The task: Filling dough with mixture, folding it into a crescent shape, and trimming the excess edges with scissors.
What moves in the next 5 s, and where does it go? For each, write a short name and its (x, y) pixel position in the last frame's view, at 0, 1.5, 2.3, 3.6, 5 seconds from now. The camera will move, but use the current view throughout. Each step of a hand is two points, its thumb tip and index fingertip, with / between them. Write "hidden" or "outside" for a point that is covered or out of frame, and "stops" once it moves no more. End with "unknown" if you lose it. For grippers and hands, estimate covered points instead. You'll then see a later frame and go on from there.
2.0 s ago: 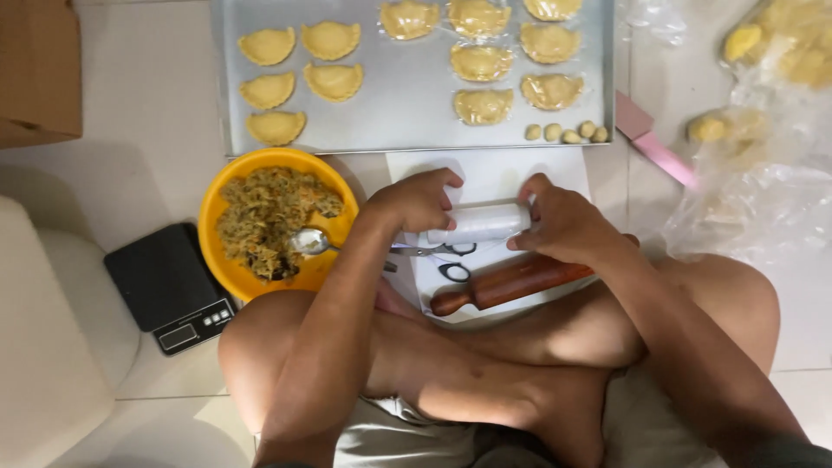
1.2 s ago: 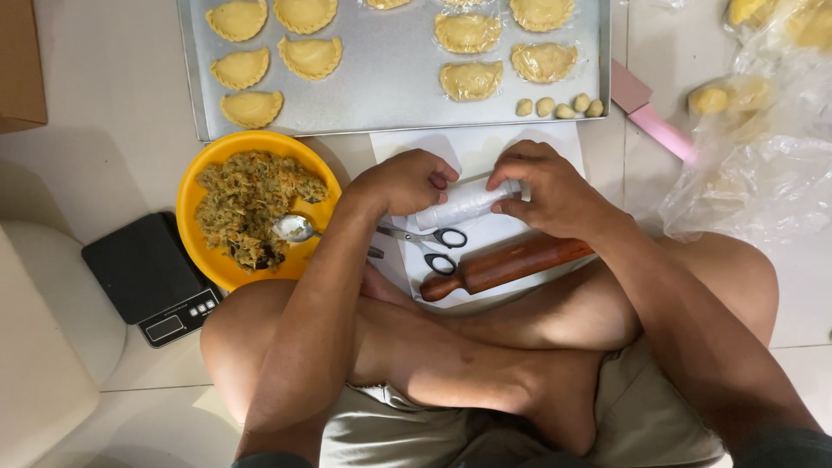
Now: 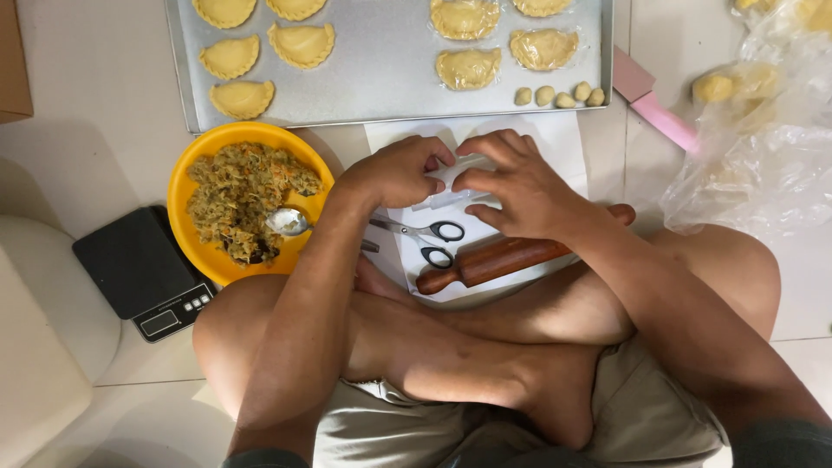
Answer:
roll of clear plastic wrap: (458, 199) (481, 203) stops
sheet of clear plastic film: hidden (515, 153) (500, 142) (508, 171) (516, 159)
left hand: (438, 184)/(447, 161) (491, 138)/(516, 151) (484, 118)/(509, 111) (505, 167)/(492, 165) (505, 166)/(478, 151)
right hand: (471, 208)/(455, 189) (543, 101)/(531, 118) (516, 149)/(524, 135) (512, 172)/(520, 157) (552, 151)/(550, 150)

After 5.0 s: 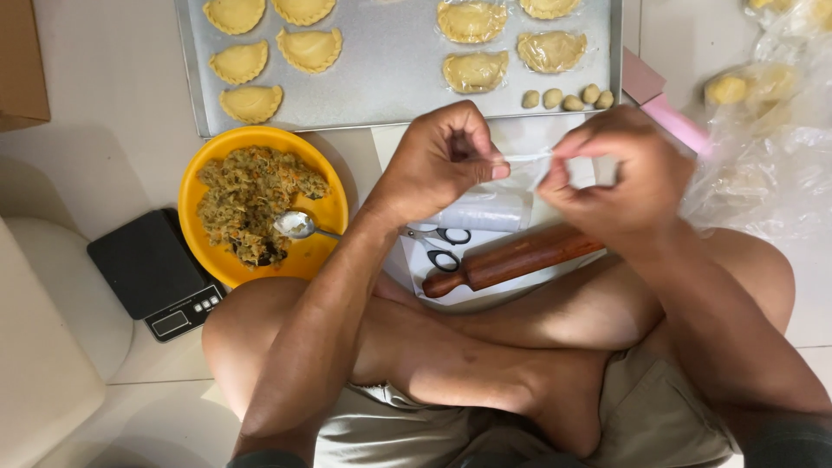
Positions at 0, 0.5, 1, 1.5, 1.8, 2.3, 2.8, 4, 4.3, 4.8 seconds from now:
sheet of clear plastic film: (523, 164) (526, 135) (523, 132) (509, 113) (524, 120) (527, 118) (522, 141) (516, 140) (533, 129) (536, 126)
left hand: (511, 171)/(484, 156) (504, 141)/(507, 141) (505, 141)/(508, 141) (481, 111)/(513, 130) (513, 163)/(524, 134) (498, 131)/(505, 114) (512, 135)/(539, 106) (504, 143)/(501, 96) (489, 176)/(521, 98) (487, 144)/(499, 125)
right hand: (558, 156)/(557, 155) (582, 125)/(559, 114) (564, 119)/(570, 112) (547, 135)/(563, 52) (534, 106)/(564, 51) (546, 103)/(581, 54) (526, 139)/(559, 83) (537, 120)/(566, 69) (564, 78)/(603, 37) (591, 66)/(632, 22)

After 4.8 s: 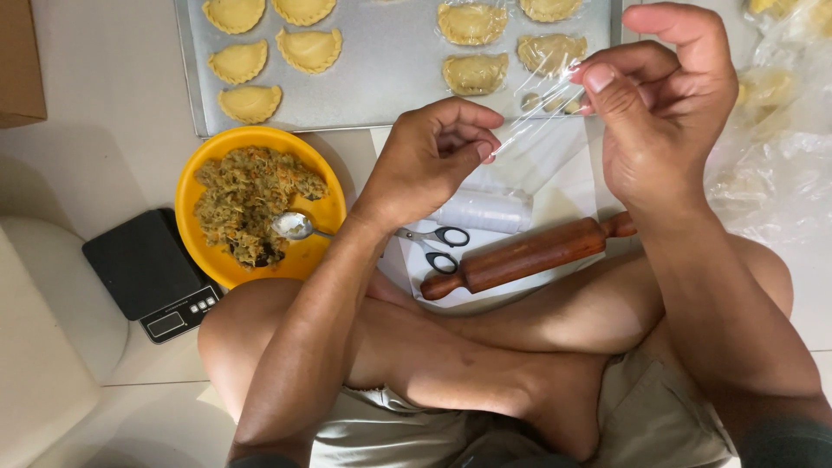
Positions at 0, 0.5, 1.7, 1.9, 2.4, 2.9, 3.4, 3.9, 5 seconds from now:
sheet of clear plastic film: (536, 127) (534, 126) (512, 155) (506, 161) (508, 167) (506, 169) (506, 177) (505, 158) (511, 130)
left hand: (486, 146)/(499, 126) (527, 173)/(521, 102) (494, 158)/(525, 130) (478, 138)/(516, 134) (499, 150)/(503, 153) (477, 140)/(510, 147) (504, 158)/(509, 156) (490, 137)/(491, 142) (488, 132)/(471, 138)
right hand: (591, 68)/(632, 24) (569, 93)/(609, 39) (527, 145)/(546, 117) (527, 153)/(535, 125) (518, 160)/(529, 127) (514, 157)/(525, 144) (514, 158)/(523, 146) (524, 148)/(538, 134) (538, 122)/(561, 92)

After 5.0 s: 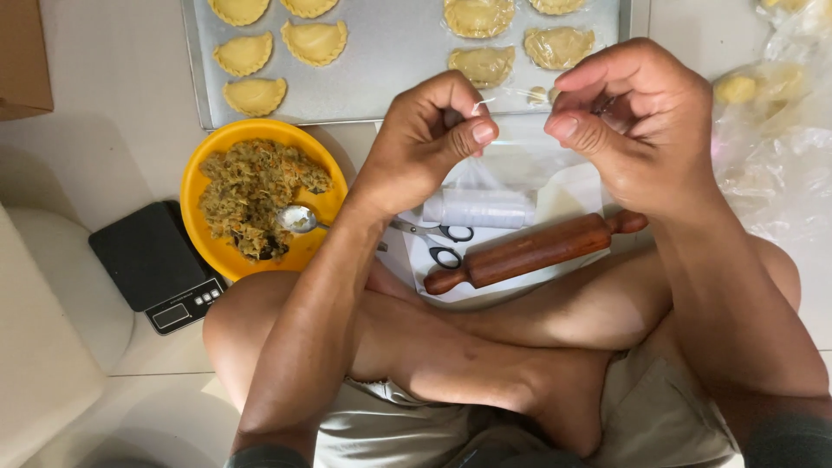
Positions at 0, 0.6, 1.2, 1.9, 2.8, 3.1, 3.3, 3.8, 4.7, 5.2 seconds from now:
crescent-shaped pastry: (313, 42) (313, 42) (313, 42) (318, 43) (323, 16) outside (603, 70) (504, 139) stops
sheet of clear plastic film: (517, 125) (501, 120) (457, 154) (470, 173) (478, 155) (474, 129) (486, 127) (490, 114) (489, 126) (507, 128)
left hand: (495, 127)/(477, 132) (499, 163)/(544, 112) (468, 71)/(508, 70) (473, 106)/(504, 79) (488, 108)/(512, 99) (448, 77)/(511, 58) (464, 87)/(516, 60) (454, 86)/(524, 79) (485, 134)/(516, 92) (504, 160)/(520, 97)
right hand: (545, 116)/(568, 86) (542, 112)/(557, 68) (417, 80)/(416, 84) (319, 60)/(340, 25) (320, 24)/(328, 1) outside (604, 102)/(633, 45) (510, 157)/(504, 122) (540, 158)/(538, 101) (555, 118)/(550, 66)

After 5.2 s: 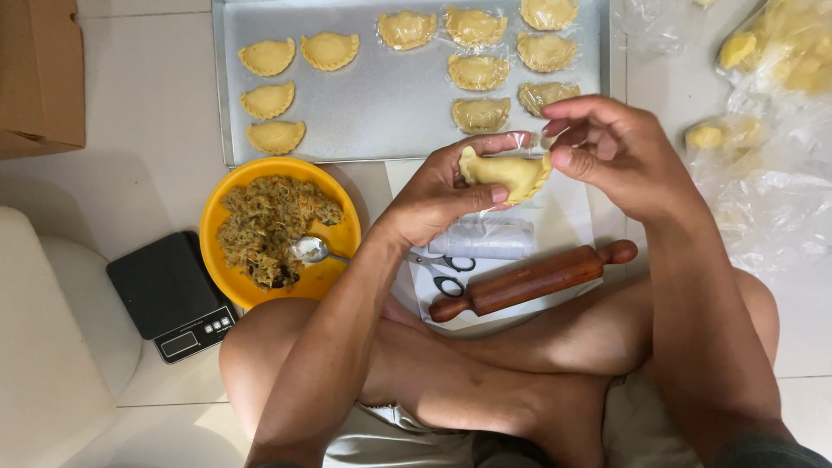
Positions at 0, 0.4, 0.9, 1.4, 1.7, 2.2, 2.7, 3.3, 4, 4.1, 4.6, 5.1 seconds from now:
crescent-shaped pastry: (506, 175) (511, 182) (510, 179) (509, 175) (509, 174) (511, 180) (499, 170) (483, 146) (483, 142) (488, 144) (492, 154) (491, 154)
black-handled scissors: (437, 266) (437, 266) (437, 266) (437, 266) (437, 266) (437, 266) (437, 266) (428, 264) (610, 196) (616, 175) (539, 195) (525, 204)
sheet of clear plastic film: (510, 166) (503, 183) (499, 188) (499, 193) (496, 195) (496, 199) (489, 195) (483, 182) (482, 183) (486, 183) stops
left hand: (509, 195)/(521, 140) (494, 160)/(521, 133) (503, 169)/(520, 136) (506, 201)/(517, 125) (496, 184)/(517, 132) (489, 205)/(507, 118) (500, 170)/(509, 136) (490, 167)/(491, 120) (488, 165)/(493, 116) (492, 167)/(498, 118) (492, 178)/(504, 131) (494, 178)/(505, 129)
right hand: (553, 159)/(547, 115) (529, 189)/(531, 164) (515, 201)/(516, 157) (526, 206)/(515, 157) (512, 207)/(509, 154) (511, 206)/(509, 163) (506, 180)/(504, 152) (463, 284)/(465, 278) (628, 260)/(647, 205) (638, 231)/(657, 183) (573, 228)/(589, 194) (556, 236)/(580, 198)

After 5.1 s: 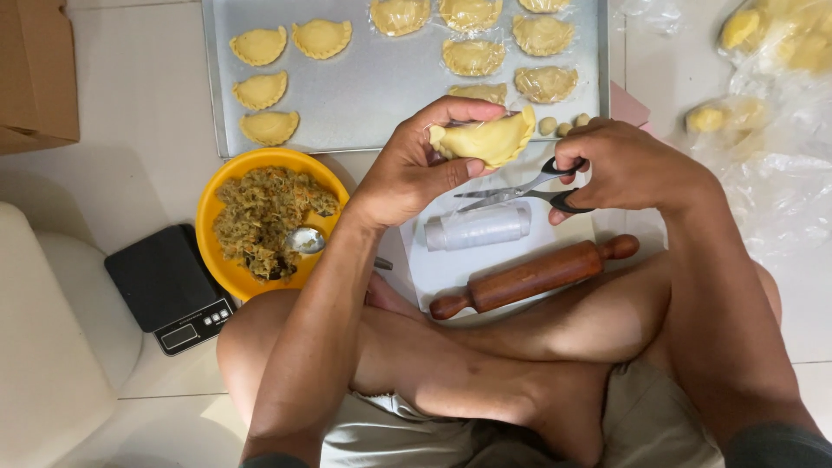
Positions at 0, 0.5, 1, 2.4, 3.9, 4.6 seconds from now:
crescent-shaped pastry: (484, 139) (485, 141) (485, 142) (469, 128) (474, 130) (494, 162)
black-handled scissors: (523, 192) (495, 206) (470, 214) (453, 267) (458, 253) (458, 253)
sheet of clear plastic film: (481, 175) (479, 181) (476, 181) (475, 157) (497, 165) (494, 158)
left hand: (488, 165)/(498, 115) (488, 167)/(501, 115) (486, 168)/(497, 112) (481, 163)/(481, 96) (483, 147)/(482, 95) (464, 147)/(514, 125)
right hand: (554, 224)/(578, 185) (523, 235)/(542, 200) (497, 249)/(533, 205) (503, 275)/(476, 242) (505, 194)/(510, 137) (512, 161)/(517, 156)

